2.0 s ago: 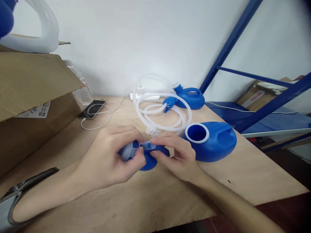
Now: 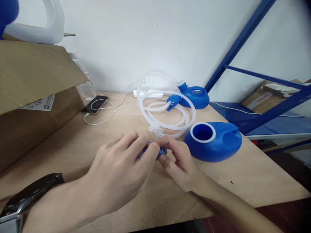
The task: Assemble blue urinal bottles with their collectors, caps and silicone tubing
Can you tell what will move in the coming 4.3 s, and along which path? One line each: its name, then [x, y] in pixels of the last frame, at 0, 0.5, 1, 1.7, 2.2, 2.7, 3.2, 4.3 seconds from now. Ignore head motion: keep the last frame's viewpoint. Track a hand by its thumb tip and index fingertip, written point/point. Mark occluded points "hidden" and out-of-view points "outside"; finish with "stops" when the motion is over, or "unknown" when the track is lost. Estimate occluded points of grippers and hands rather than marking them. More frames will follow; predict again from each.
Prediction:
blue urine collector with handle and clear cap: [148, 151] [144, 155] [153, 148] [149, 144] [149, 141] [135, 128] [131, 112] [136, 124]
left hand: [147, 149]/[149, 158] [147, 155]/[152, 160] [150, 147]/[154, 150] [158, 149]/[157, 145] [150, 145]/[160, 143] [139, 130]/[141, 103] [128, 109]/[118, 98] [132, 121]/[126, 118]
right hand: [158, 155]/[153, 152] [157, 152]/[147, 147] [163, 146]/[150, 137] [155, 147]/[154, 130] [153, 145]/[156, 124] [148, 149]/[154, 114] [202, 151]/[202, 124] [153, 135]/[154, 132]

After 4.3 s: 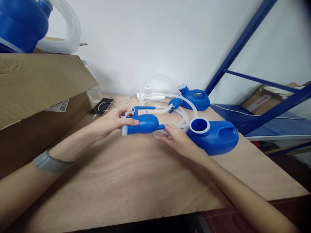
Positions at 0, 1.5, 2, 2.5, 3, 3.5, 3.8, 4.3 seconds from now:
blue urine collector with handle and clear cap: [143, 124] [124, 136] [120, 143] [119, 148] [121, 145] [122, 143] [123, 144] [125, 145]
coiled silicone tubing with white cap: [173, 122] [167, 126] stops
left hand: [140, 121]/[133, 118] [123, 144]/[115, 126] [118, 156]/[109, 135] [115, 157]/[104, 142] [119, 156]/[111, 134] [120, 151]/[112, 132] [121, 154]/[112, 132] [123, 156]/[115, 131]
right hand: [157, 135]/[158, 132] [155, 144]/[153, 139] [153, 148]/[153, 143] [152, 149]/[149, 143] [149, 152]/[156, 150] [150, 155]/[156, 151] [150, 156]/[158, 152] [149, 159]/[159, 151]

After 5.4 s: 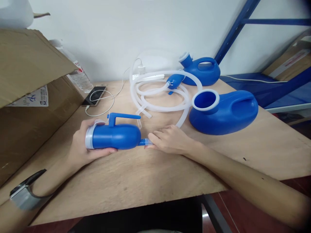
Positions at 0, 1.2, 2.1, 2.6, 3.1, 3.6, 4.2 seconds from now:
blue urine collector with handle and clear cap: [117, 137] [117, 138] [119, 133] [120, 137] [123, 145] [128, 155] [125, 142]
left hand: [115, 148]/[102, 122] [118, 148]/[103, 125] [101, 125]/[113, 123] [114, 138]/[112, 126] [120, 154]/[115, 144] [112, 159]/[119, 168] [122, 149]/[118, 140]
right hand: [145, 147]/[155, 139] [144, 147]/[156, 140] [145, 138]/[156, 136] [142, 142]/[154, 140] [146, 142]/[153, 139] [152, 136]/[154, 140] [151, 134]/[152, 132]

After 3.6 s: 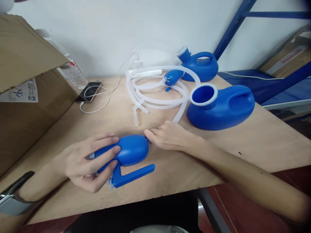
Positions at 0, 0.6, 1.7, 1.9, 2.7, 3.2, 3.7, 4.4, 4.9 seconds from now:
blue urine collector with handle and clear cap: [124, 152] [122, 139] [113, 138] [114, 138] [117, 141] [107, 128] [108, 127] [115, 132] [119, 137]
left hand: [109, 156]/[116, 165] [118, 146]/[114, 137] [113, 147]/[95, 135] unknown
right hand: [150, 133]/[152, 137] [148, 130]/[149, 128] [142, 138]/[155, 136] [142, 139]/[155, 137] [140, 138]/[149, 132] [152, 119]/[144, 116] [149, 125]/[142, 110] [146, 127]/[139, 121] [142, 124]/[142, 125]

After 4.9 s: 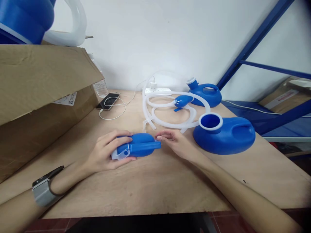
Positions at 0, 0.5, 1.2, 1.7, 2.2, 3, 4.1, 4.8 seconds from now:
blue urine collector with handle and clear cap: [137, 146] [139, 156] [137, 158] [135, 164] [135, 160] hidden [146, 152] [150, 162]
coiled silicone tubing with white cap: [173, 123] [173, 123] [171, 124] [171, 123] [170, 122] [171, 117] stops
left hand: [135, 156]/[132, 141] [128, 163]/[130, 165] [127, 165]/[129, 170] [125, 170]/[126, 179] [127, 166]/[130, 175] unknown
right hand: [155, 137]/[154, 138] [153, 141]/[152, 141] [154, 145]/[157, 143] [154, 151]/[156, 148] [155, 147]/[157, 143] [161, 131]/[156, 129] [160, 146]/[149, 126] [157, 151]/[150, 132]

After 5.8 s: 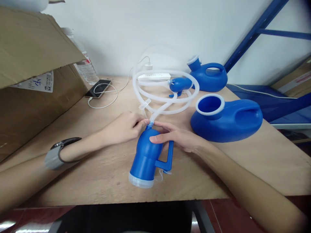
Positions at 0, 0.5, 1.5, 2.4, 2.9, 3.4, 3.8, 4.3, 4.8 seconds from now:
blue urine collector with handle and clear cap: [147, 155] [146, 151] [139, 134] [99, 130] [102, 131] stops
coiled silicone tubing with white cap: [164, 106] [164, 106] [165, 100] [160, 105] [158, 107] [153, 111] [149, 105] [151, 101] [152, 99]
left hand: [148, 122]/[141, 133] [149, 119]/[142, 130] [144, 119]/[145, 119] [91, 117]/[96, 116] [124, 109]/[128, 102] [137, 109]/[133, 103] [128, 91]/[124, 81] [116, 62]/[116, 57] [131, 74]/[132, 52]
right hand: [146, 141]/[143, 123] [147, 136]/[145, 123] [148, 119]/[142, 117] [155, 121]/[151, 109] [157, 112]/[155, 111] [152, 121]/[145, 116] [156, 117]/[147, 112] [160, 111]/[152, 106] [160, 113]/[149, 107]

